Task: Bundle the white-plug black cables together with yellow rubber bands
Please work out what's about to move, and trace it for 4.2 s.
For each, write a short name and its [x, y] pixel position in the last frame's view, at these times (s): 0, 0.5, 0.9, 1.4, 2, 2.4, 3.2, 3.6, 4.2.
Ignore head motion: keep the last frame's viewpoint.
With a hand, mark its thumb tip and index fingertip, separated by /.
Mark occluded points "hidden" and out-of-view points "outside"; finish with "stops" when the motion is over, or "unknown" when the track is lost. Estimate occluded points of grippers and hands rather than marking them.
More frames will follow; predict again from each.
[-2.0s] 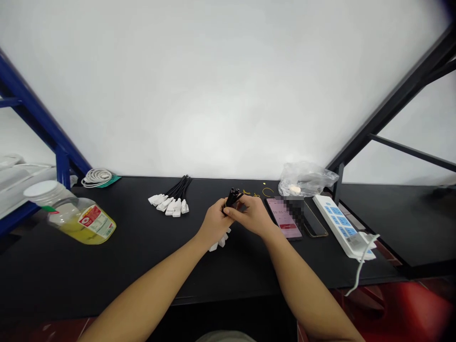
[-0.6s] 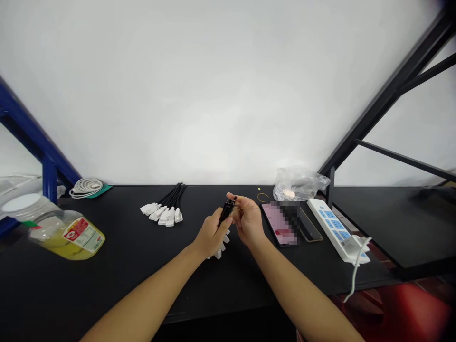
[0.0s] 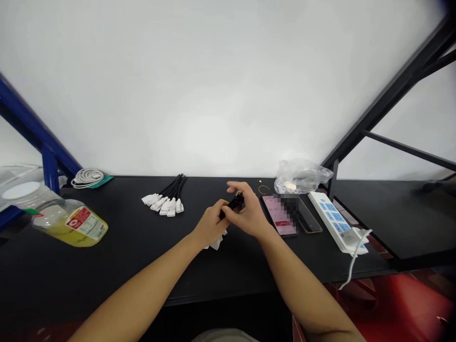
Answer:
banded bundle of black cables with white plugs: [225, 217] [221, 216] [224, 196] [220, 192] stops
left hand: [230, 213]/[231, 213] [230, 222]/[236, 214] [227, 204]/[227, 196] [198, 190]/[192, 186] [179, 196]/[180, 191] [193, 185]/[195, 180] [220, 210]/[220, 208] [185, 196]/[180, 192] [183, 199]/[183, 194]
right hand: [227, 208]/[226, 187] [218, 209]/[213, 207] [223, 176]/[221, 187] [228, 172]/[231, 180] [248, 183]/[248, 185] [247, 193]/[247, 190] [224, 209]/[223, 209] [224, 209]/[225, 210] [212, 226]/[210, 213]

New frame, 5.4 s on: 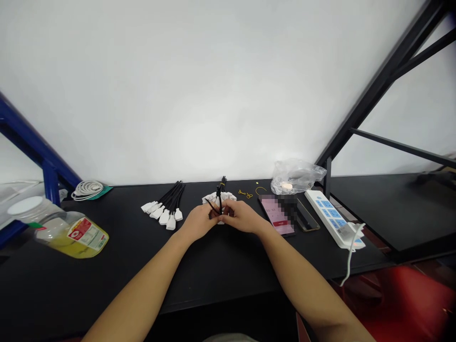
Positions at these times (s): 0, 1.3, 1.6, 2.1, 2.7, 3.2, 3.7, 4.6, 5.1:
left hand: [222, 217]/[219, 215] [226, 221]/[217, 224] [225, 222]/[219, 225] [224, 223]/[219, 225] [177, 200]/[172, 194] [177, 190]/[179, 189] [216, 209]/[215, 202] [217, 214]/[216, 215] [221, 220]/[214, 222]
right hand: [223, 217]/[222, 214] [223, 207]/[225, 212] [224, 204]/[228, 211] [222, 208]/[223, 211] [220, 213]/[222, 214] [220, 214]/[222, 215] [220, 214]/[221, 216] [218, 211]/[219, 214] [220, 210]/[223, 214]

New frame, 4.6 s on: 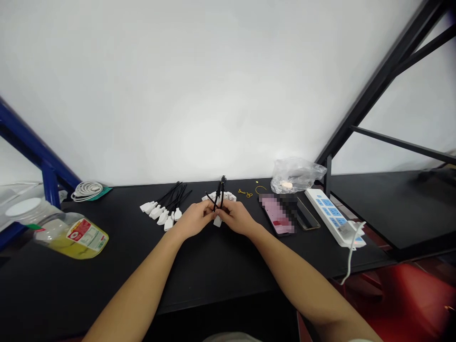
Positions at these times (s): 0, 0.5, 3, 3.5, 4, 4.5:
loose bunch of black cables with white plugs: [218, 208] [218, 209] [214, 218] [221, 209] [222, 211] [229, 213]
right hand: [219, 211]/[219, 214] [220, 209]/[223, 214] [209, 232]/[212, 219] [220, 212]/[219, 213] [219, 214]/[216, 215] [226, 200]/[231, 213]

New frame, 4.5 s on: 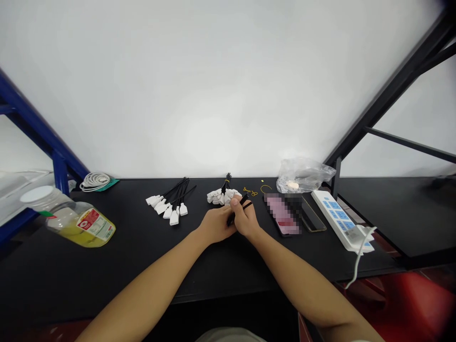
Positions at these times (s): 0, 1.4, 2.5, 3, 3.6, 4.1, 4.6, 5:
loose bunch of black cables with white plugs: [234, 211] [229, 211] [227, 209] stops
left hand: [236, 223]/[239, 214] [198, 193]/[198, 193] [186, 199]/[181, 197] [188, 198]/[190, 194] [219, 204]/[224, 205] [220, 206]/[224, 208] [226, 217]/[228, 213] [227, 224]/[225, 210]
right hand: [232, 198]/[237, 211] [226, 208]/[225, 209] [225, 206]/[226, 208] [225, 207]/[226, 209] [225, 207]/[224, 205] [228, 216]/[223, 210] [225, 207]/[225, 208] [224, 209]/[225, 209]

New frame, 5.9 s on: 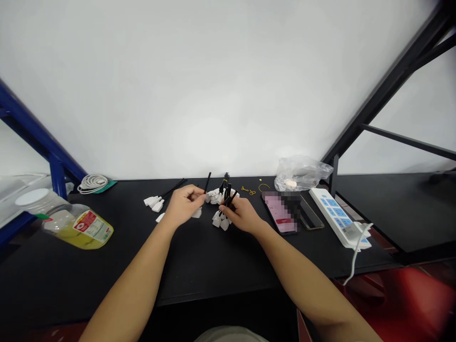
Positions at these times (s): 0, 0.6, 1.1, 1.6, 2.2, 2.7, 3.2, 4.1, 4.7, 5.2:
left hand: [205, 195]/[204, 196] [220, 203]/[216, 202] [217, 221]/[211, 218] [208, 205]/[203, 202] [192, 196]/[191, 198] [220, 206]/[220, 207] [196, 200]/[196, 196] [220, 204]/[214, 204] [226, 209]/[220, 209] [229, 215]/[224, 200]

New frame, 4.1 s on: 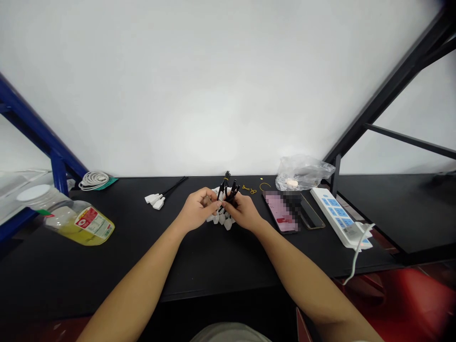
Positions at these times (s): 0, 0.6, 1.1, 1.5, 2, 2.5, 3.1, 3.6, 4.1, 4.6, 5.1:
black cable with white plug: hidden hidden hidden hidden [162, 196] [171, 191] [173, 177] [211, 199] [217, 203] hidden hidden
left hand: [221, 202]/[215, 202] [227, 208]/[221, 207] [230, 213]/[226, 198] [231, 220]/[238, 203] [211, 199]/[209, 194] [175, 190]/[177, 187] [174, 179]/[174, 176] [216, 195]/[218, 195] [219, 205]/[226, 205] [230, 222]/[232, 201] [234, 219]/[233, 208]
right hand: [223, 203]/[224, 203] [228, 210]/[223, 207] [224, 202]/[223, 205] [222, 203]/[221, 207] [220, 203]/[220, 205] [220, 203]/[222, 207] [220, 204]/[222, 208] [222, 206]/[221, 210] [219, 210]/[218, 208] [219, 210]/[229, 180] [224, 207]/[235, 180]

